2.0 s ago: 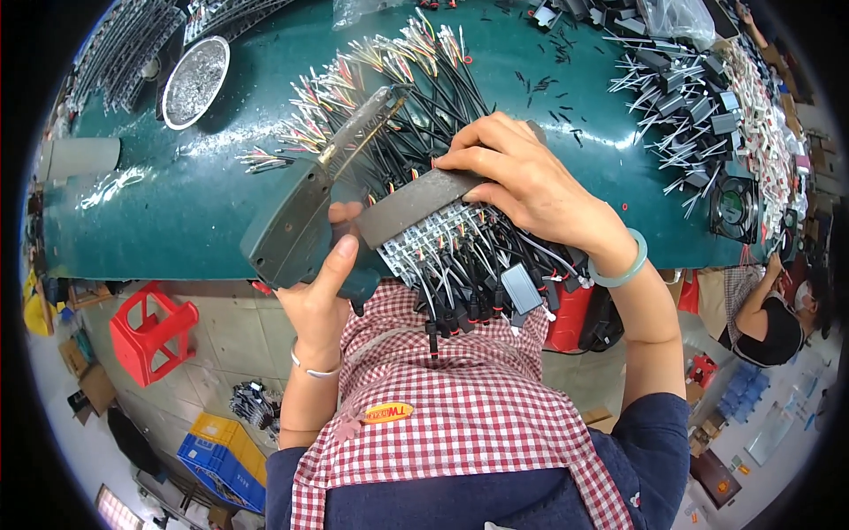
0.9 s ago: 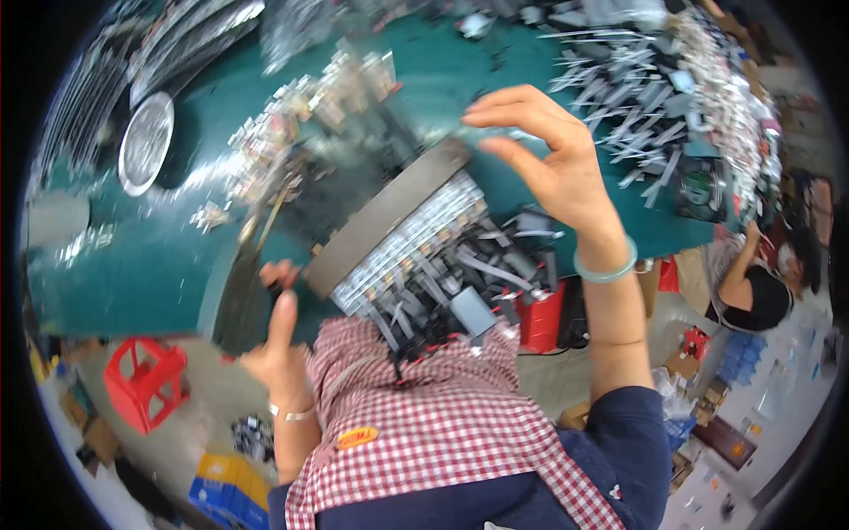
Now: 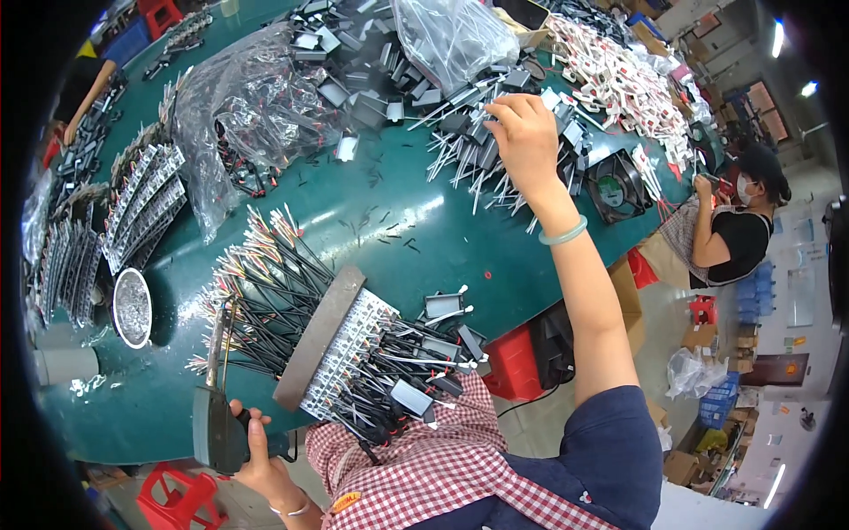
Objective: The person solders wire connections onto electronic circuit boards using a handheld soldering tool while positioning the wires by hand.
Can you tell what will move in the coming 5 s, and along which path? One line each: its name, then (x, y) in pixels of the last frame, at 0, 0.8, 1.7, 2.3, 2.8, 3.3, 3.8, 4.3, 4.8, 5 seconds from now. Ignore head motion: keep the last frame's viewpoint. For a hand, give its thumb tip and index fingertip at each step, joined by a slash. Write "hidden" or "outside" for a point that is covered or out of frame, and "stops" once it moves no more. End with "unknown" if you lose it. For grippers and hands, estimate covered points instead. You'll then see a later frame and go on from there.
dark green soldering gun: (216, 424) (224, 415) (269, 373) (255, 415) (188, 492) hidden (302, 431) (320, 443) stops
black plastic holder with white wires: hidden (433, 159) (351, 359) (434, 312) (508, 266) (488, 282) (471, 296) (458, 295) stops
left hand: (250, 420)/(223, 404) (262, 414)/(228, 393) (321, 379)/(272, 354) (293, 415)/(254, 394) unknown
right hand: (491, 125)/(488, 107) (446, 176)/(431, 147) (371, 376)/(348, 345) (367, 385)/(347, 383) (480, 259)/(476, 253) (404, 302)/(398, 300) (411, 320)/(397, 311) (408, 329)/(390, 318) stops

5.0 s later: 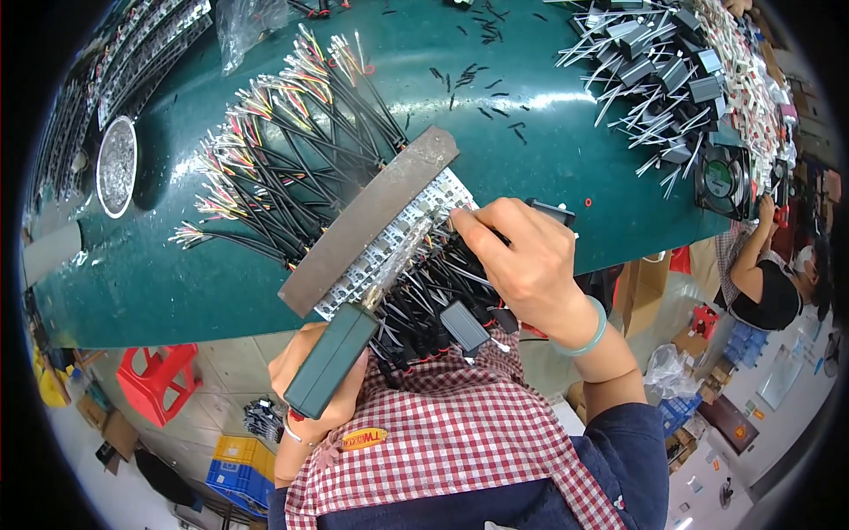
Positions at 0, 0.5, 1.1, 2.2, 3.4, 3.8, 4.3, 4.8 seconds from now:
dark green soldering gun: (334, 356) (337, 357) (318, 375) (342, 359) (304, 355) (311, 361) (313, 366) (322, 367)
left hand: (357, 348)/(350, 334) (362, 352)/(345, 327) (348, 360)/(339, 344) (364, 351)/(351, 330) (337, 350)/(321, 332) (339, 351)/(325, 336) (341, 355)/(328, 339) (348, 361)/(336, 342)
right hand: (479, 237)/(461, 217) (479, 238)/(461, 218) (477, 237)/(464, 219) (468, 227)/(470, 219) (589, 77)/(586, 65) (644, 53)/(646, 41) (463, 252)/(451, 230) (460, 239)/(444, 229)

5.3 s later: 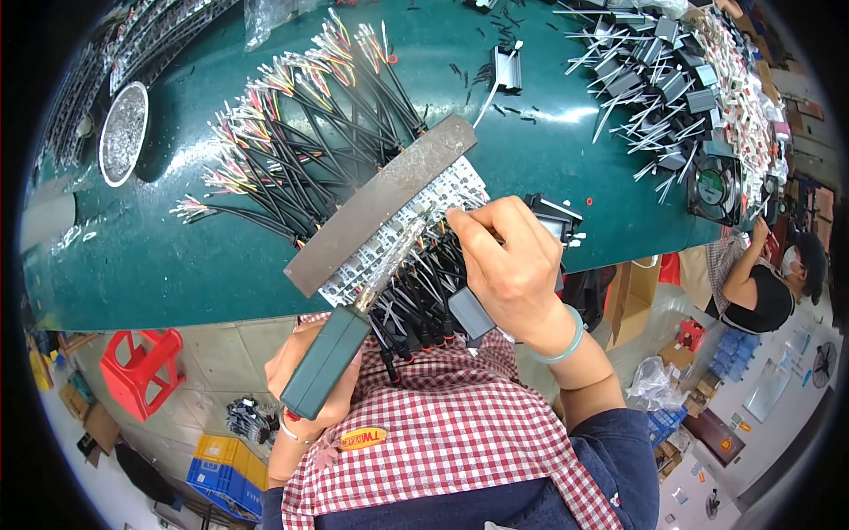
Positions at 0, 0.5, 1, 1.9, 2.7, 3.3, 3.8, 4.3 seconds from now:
dark green soldering gun: (328, 358) (330, 355) (332, 357) (328, 361) (335, 367) (298, 365) (125, 332) (310, 364)
black plastic holder with white wires: (508, 69) (508, 69) (508, 69) (508, 69) (508, 69) (508, 69) (531, 139) (550, 227)
left hand: (351, 350)/(343, 332) (349, 349)/(344, 332) (357, 349)/(342, 327) (353, 350)/(342, 326) (352, 349)/(341, 332) (321, 348)/(307, 328) (160, 303)/(137, 294) (336, 356)/(323, 338)
right hand: (466, 234)/(460, 216) (463, 239)/(457, 219) (464, 231)/(453, 217) (461, 217)/(464, 211) (462, 220)/(464, 214) (505, 143)/(497, 126) (512, 168)/(499, 149) (456, 233)/(445, 223)

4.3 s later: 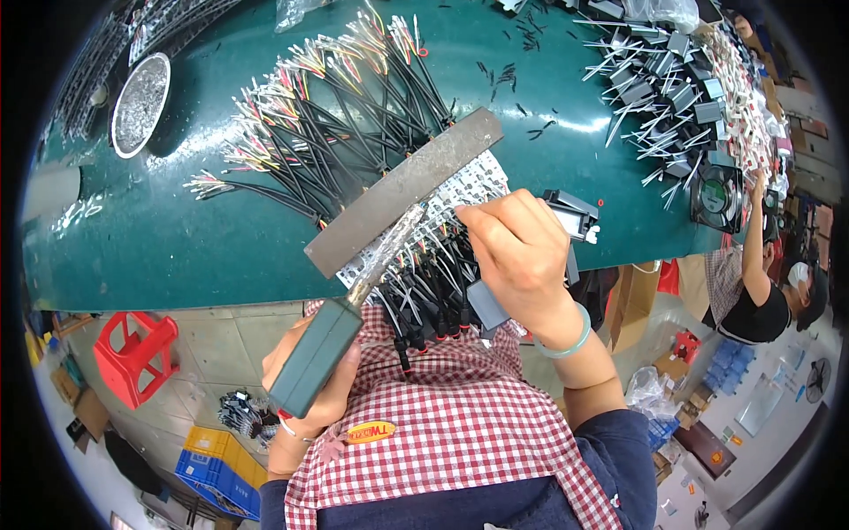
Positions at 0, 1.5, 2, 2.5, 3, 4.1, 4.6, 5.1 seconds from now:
dark green soldering gun: (318, 354) (337, 354) (324, 367) (325, 361) (340, 354) (106, 265) (163, 311) (202, 357)
left hand: (345, 347)/(334, 327) (357, 347)/(351, 333) (355, 353)/(343, 337) (352, 353)/(343, 335) (366, 348)/(352, 326) (142, 259)/(122, 247) (199, 292)/(173, 277) (235, 326)/(200, 309)
right hand: (477, 226)/(469, 214) (469, 235)/(464, 223) (469, 235)/(464, 223) (468, 229)/(468, 220) (467, 229)/(466, 216) (466, 230)/(466, 226) (586, 34)/(581, 31) (638, 52)/(635, 22)

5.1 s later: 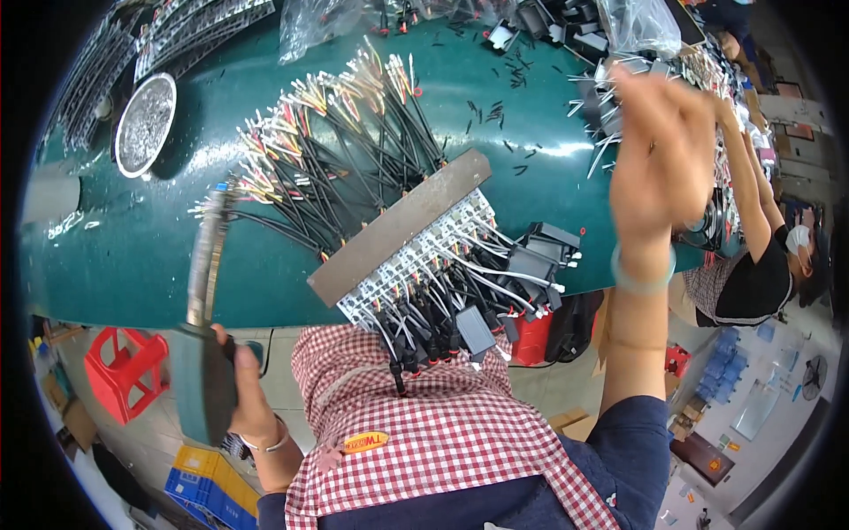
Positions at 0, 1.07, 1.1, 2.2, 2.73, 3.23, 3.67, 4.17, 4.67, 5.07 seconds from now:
dark green soldering gun: (203, 378) (320, 391) (320, 391) (315, 400) (328, 394) (229, 394) (268, 385) (314, 394) (328, 395) (258, 409)
left hand: (235, 349)/(201, 331) (346, 386)/(332, 368) (346, 386)/(332, 367) (341, 389)/(326, 374) (341, 382)/(330, 369) (291, 413)/(260, 372) (315, 407)/(291, 362) (336, 402)/(328, 382) (348, 396)/(334, 380) (283, 407)/(270, 381)
right hand: (616, 90)/(613, 65) (440, 285)/(433, 267) (440, 285)/(433, 267) (440, 277)/(429, 266) (439, 277)/(430, 265) (437, 288)/(430, 266) (438, 270)/(432, 262) stops

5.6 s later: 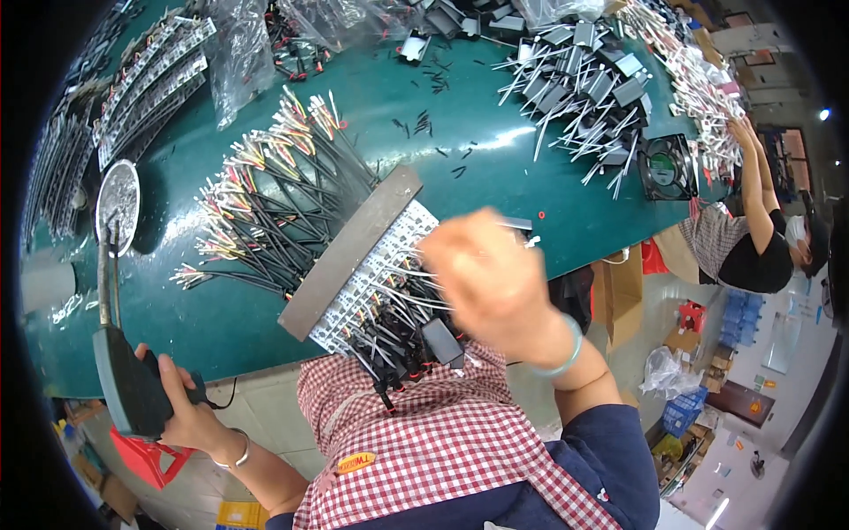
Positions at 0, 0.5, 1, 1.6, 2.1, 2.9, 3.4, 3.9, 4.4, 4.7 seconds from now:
dark green soldering gun: (129, 378) (166, 386) (198, 418) (305, 433) (313, 431) (323, 435) (330, 436) (312, 447) (326, 434) (320, 441)
left hand: (161, 353)/(136, 345) (198, 370)/(169, 361) (243, 403)/(196, 384) (330, 432)/(315, 418) (332, 429)/(321, 417) (334, 430)/(318, 418) (335, 431)/(319, 423) (328, 435)/(310, 423) (333, 427)/(317, 414) (334, 432)/(317, 421)
right hand: (446, 245)/(437, 236) (513, 63)/(507, 61) (514, 149)/(487, 130) (394, 305)/(376, 301) (393, 307)/(374, 300) (394, 308)/(375, 301) (394, 309)/(376, 301) (397, 316)/(378, 300) (392, 306)/(374, 299) (393, 306)/(374, 298)

